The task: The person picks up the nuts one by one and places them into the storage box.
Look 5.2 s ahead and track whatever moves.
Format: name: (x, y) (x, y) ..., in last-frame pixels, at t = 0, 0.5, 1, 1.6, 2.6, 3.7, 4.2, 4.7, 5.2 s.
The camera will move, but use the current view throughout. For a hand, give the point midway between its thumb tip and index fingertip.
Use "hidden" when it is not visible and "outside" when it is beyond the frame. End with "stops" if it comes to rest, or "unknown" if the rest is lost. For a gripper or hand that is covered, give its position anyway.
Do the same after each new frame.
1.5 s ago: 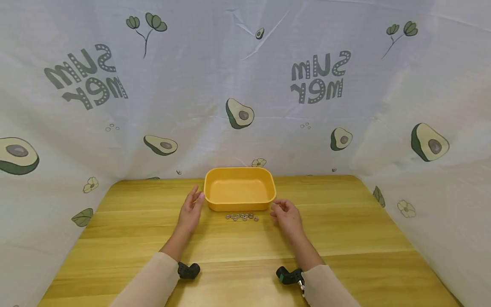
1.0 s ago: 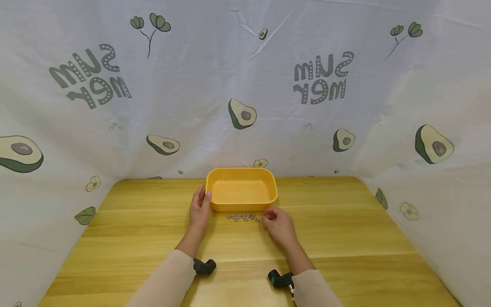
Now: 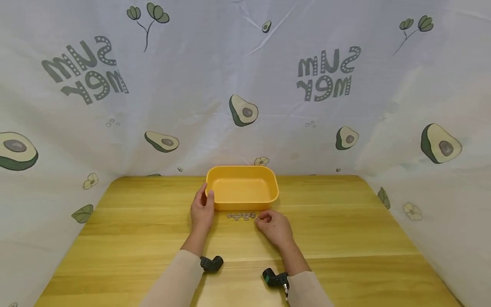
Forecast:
small silver hex nut: (256, 219) (256, 219) (254, 217) (249, 210) (243, 184) stops
right hand: (266, 222) (266, 223) (262, 221) (257, 213) (251, 185) (248, 182) (248, 180) (255, 189) (263, 203)

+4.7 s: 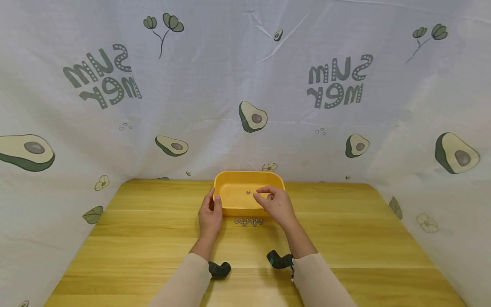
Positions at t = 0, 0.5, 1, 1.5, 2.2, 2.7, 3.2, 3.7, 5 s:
larger silver hex nut: (261, 222) (261, 222) (261, 222) (261, 222) (261, 222) (260, 223) (259, 223) (256, 222) (241, 190)
right hand: (263, 196) (271, 209) (271, 222) (269, 225) (270, 228) (270, 229) (268, 229) (265, 226) (249, 192)

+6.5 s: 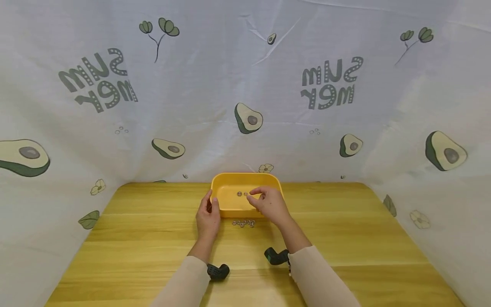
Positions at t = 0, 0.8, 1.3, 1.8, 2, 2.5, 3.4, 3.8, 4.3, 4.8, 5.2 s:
small silver hex nut: (252, 226) (252, 226) (250, 225) (250, 226) (250, 225) (246, 224) (245, 190) (243, 189) (243, 193) (240, 198) (240, 198)
right hand: (256, 198) (261, 227) (260, 229) (260, 230) (260, 231) (255, 229) (253, 192) (251, 188) (251, 192) (251, 193) (251, 188)

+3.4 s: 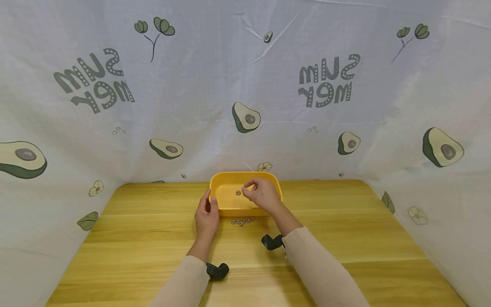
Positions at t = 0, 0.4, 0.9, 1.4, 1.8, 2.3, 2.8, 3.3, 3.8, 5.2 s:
right hand: (252, 191) (250, 187) (250, 191) (250, 192) (250, 187) (250, 188) (254, 203) (261, 218) (261, 224) (255, 224)

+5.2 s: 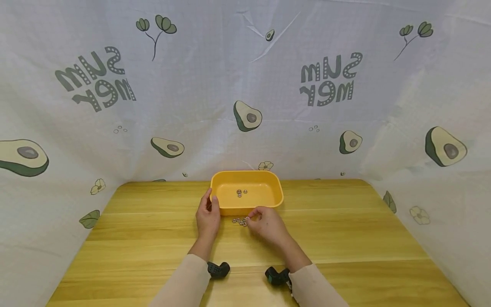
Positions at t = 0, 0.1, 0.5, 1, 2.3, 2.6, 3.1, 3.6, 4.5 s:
small silver hex nut: (247, 218) (247, 215) (250, 198) (248, 187) (246, 196) stops
right hand: (256, 223) (256, 219) (257, 200) (255, 189) (254, 183) (253, 188) (253, 212) (254, 225) (254, 229)

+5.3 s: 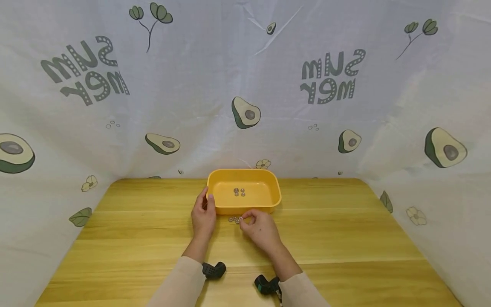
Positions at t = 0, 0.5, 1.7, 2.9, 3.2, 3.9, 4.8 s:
small silver hex nut: (241, 219) (242, 203) (233, 189) (219, 195) stops
right hand: (249, 223) (250, 205) (240, 189) (243, 192) (246, 201) (246, 222) (245, 228)

